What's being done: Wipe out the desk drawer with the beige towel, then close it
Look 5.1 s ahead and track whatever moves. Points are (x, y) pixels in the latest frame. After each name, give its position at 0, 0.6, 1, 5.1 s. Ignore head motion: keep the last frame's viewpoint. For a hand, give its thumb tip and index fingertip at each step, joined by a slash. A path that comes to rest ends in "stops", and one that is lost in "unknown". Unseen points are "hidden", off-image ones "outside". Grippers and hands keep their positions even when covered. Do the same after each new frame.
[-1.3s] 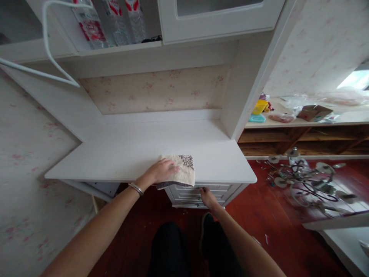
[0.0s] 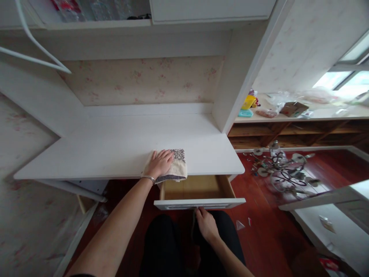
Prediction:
white-fronted wooden desk drawer: (196, 194) (198, 212) (198, 219) (199, 220)
left hand: (173, 158)/(174, 153) (176, 173)/(175, 164) (161, 176)/(171, 166) (171, 180)/(173, 176)
right hand: (198, 209)/(195, 212) (203, 247)/(198, 254) (204, 262)/(201, 271) unknown

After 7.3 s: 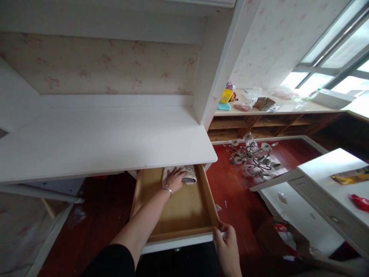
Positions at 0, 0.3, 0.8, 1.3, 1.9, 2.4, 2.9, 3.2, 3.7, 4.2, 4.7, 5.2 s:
beige patterned towel: (180, 175) (188, 173) (190, 188) (194, 216) (176, 211) (162, 220) (158, 190) (158, 178) (173, 177) (189, 177) (194, 211) (177, 216)
left hand: (179, 181)/(187, 172) (190, 176)/(198, 171) (196, 198)/(199, 193) (198, 231)/(199, 226) (181, 223)/(181, 216) (166, 230)/(166, 224) (163, 192)/(167, 189) (165, 178)/(166, 177) unknown

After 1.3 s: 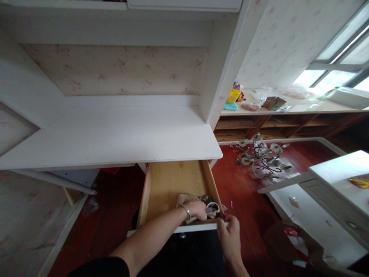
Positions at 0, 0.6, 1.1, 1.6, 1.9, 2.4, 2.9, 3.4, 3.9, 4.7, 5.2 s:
beige patterned towel: (199, 208) (182, 201) (169, 209) (166, 182) (165, 171) (180, 172) (194, 172) (199, 203) (183, 206) (165, 184) (176, 179)
left hand: (203, 221)/(204, 217) (187, 212)/(186, 207) (172, 218)/(173, 214) (170, 184)/(174, 182) (172, 172)/(173, 171) unknown

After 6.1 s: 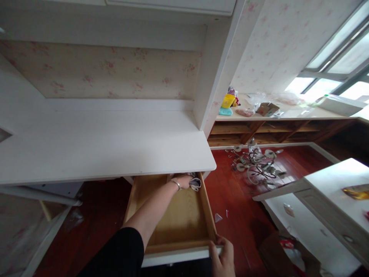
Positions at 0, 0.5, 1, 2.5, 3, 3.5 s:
beige patterned towel: (186, 182) (189, 223) (183, 232) hidden (178, 182) (188, 210)
left hand: (189, 188)/(192, 186) (191, 235)/(194, 235) (184, 245)/(189, 242) unknown

